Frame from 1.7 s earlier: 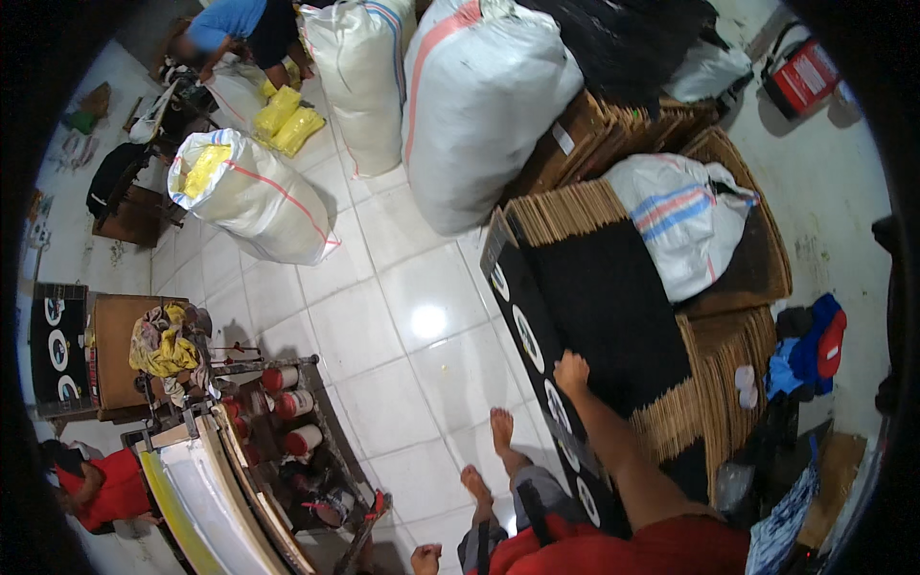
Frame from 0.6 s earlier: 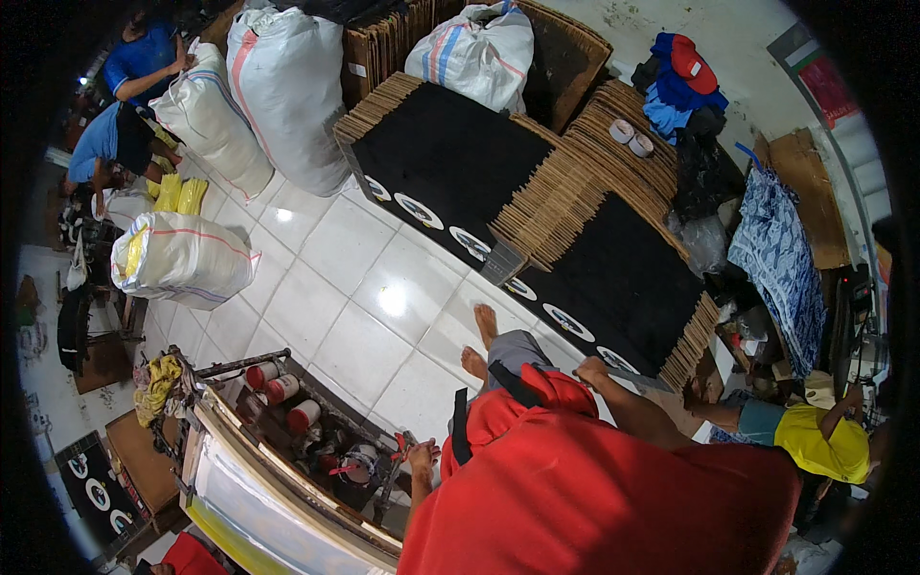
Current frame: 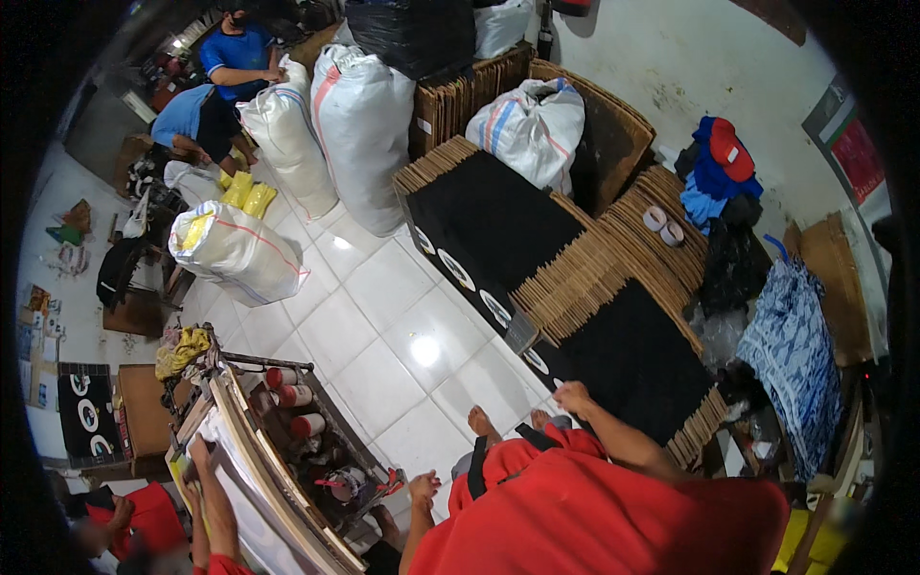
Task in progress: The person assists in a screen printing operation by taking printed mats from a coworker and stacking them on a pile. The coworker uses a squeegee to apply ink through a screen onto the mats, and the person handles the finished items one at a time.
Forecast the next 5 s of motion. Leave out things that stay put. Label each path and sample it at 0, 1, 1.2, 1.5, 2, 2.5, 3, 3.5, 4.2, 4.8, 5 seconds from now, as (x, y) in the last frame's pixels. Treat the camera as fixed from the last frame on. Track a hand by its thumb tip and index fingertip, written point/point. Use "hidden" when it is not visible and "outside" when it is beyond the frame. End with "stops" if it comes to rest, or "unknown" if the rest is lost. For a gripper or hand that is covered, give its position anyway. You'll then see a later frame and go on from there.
left hand: (434, 471)/(436, 474) (479, 485)/(478, 489) (486, 489)/(483, 494) (490, 485)/(489, 491) (494, 485)/(493, 492) (492, 485)/(492, 491) (496, 481)/(496, 489) (493, 480)/(493, 489) (499, 480)/(498, 488) (506, 482)/(506, 490) (505, 488)/(508, 494)
right hand: (555, 396)/(556, 397) (577, 400)/(579, 403) (584, 406)/(588, 410) (577, 393)/(578, 397) (568, 389)/(568, 391) (571, 393)/(573, 397) (567, 384)/(568, 384) (559, 389)/(563, 389) (559, 378)/(560, 375) stops

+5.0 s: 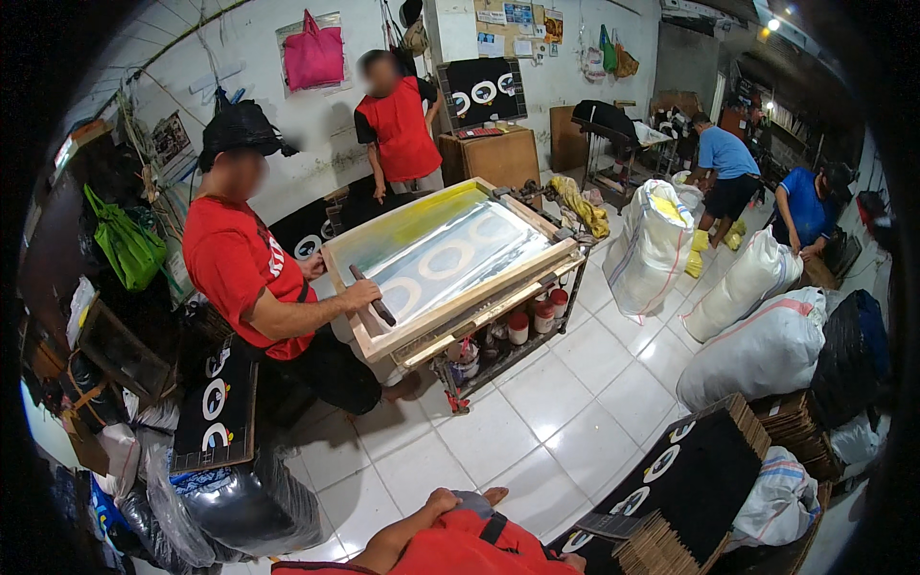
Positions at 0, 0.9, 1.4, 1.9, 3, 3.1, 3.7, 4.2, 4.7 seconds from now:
board with black cat-print fabric: hidden (487, 337) (487, 337) (487, 337) (487, 337) (483, 345) (473, 304) (549, 289) (629, 306)
left hand: (462, 501)/(452, 503) (408, 411)/(401, 409) (402, 410)/(399, 411) (406, 414)/(399, 414) (394, 408)/(391, 411) (390, 409)/(385, 412) (370, 390)/(365, 397) (419, 239)/(414, 243) (594, 151)/(583, 151)
right hand: (556, 561)/(557, 563) (564, 514)/(562, 513) (552, 512)/(551, 510) (543, 491)/(542, 490) (488, 420)/(489, 419) (480, 391)/(482, 389) (508, 392)/(512, 379) (531, 419)/(548, 409) (514, 433)/(534, 433)

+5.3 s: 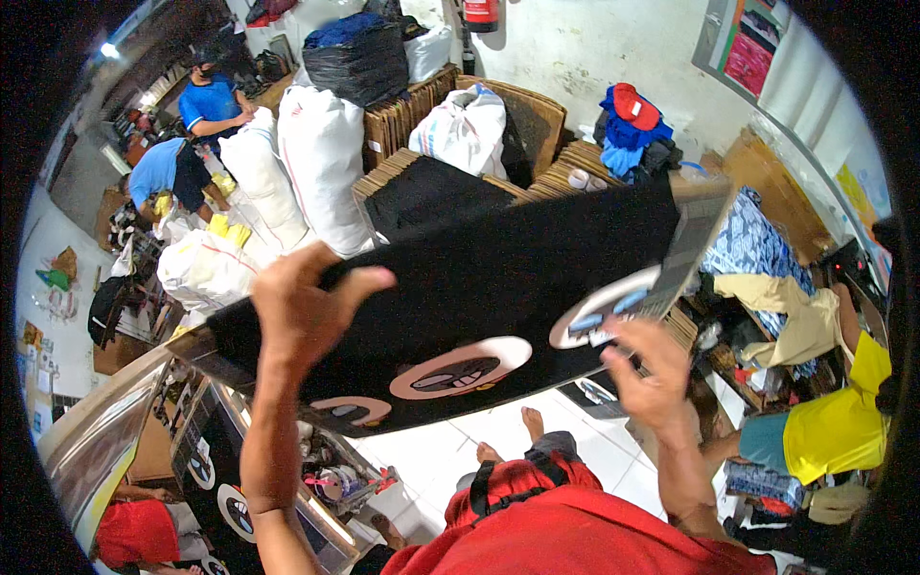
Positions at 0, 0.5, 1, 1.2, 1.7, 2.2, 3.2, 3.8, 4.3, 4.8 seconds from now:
board with black cat-print fabric: (457, 323) (490, 365) (542, 357) (553, 351) (549, 355) (559, 363) (559, 363) (559, 363) (559, 363) hidden
left hand: (385, 276)/(345, 267) (525, 348)/(510, 323) (482, 498)/(464, 493) (482, 517)/(467, 520) (481, 489)/(471, 493) (470, 507)/(463, 512) (453, 476)/(453, 478) (445, 461)/(445, 466) (475, 439)/(478, 445) (484, 437)/(485, 450)
right hand: (610, 363)/(611, 341) (562, 368)/(560, 360) (573, 373)/(573, 369) (580, 368)/(581, 362) (582, 361)/(582, 356) (582, 356)/(584, 351) (601, 435)/(605, 432) (562, 385)/(564, 384) (506, 312)/(505, 309) (529, 341)/(529, 341)

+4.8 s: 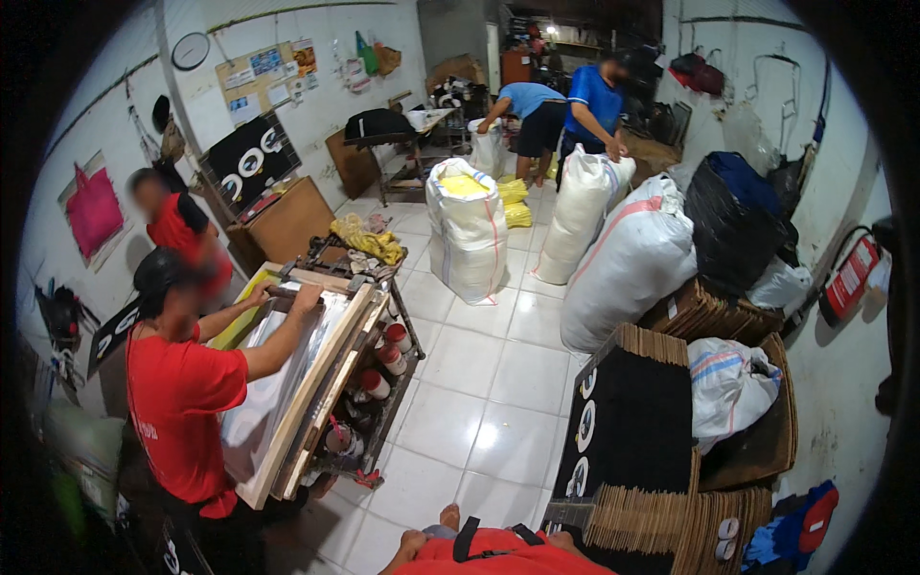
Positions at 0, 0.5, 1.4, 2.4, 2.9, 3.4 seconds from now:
left hand: (433, 536)/(422, 540) (445, 538)/(444, 545) (446, 563)/(443, 570) outside outside (427, 567)/(427, 573)
right hand: (545, 541)/(546, 541) (568, 509)/(568, 509) (530, 487)/(533, 489) (530, 490)/(533, 490) (543, 512)/(544, 512) (537, 512)/(534, 516)

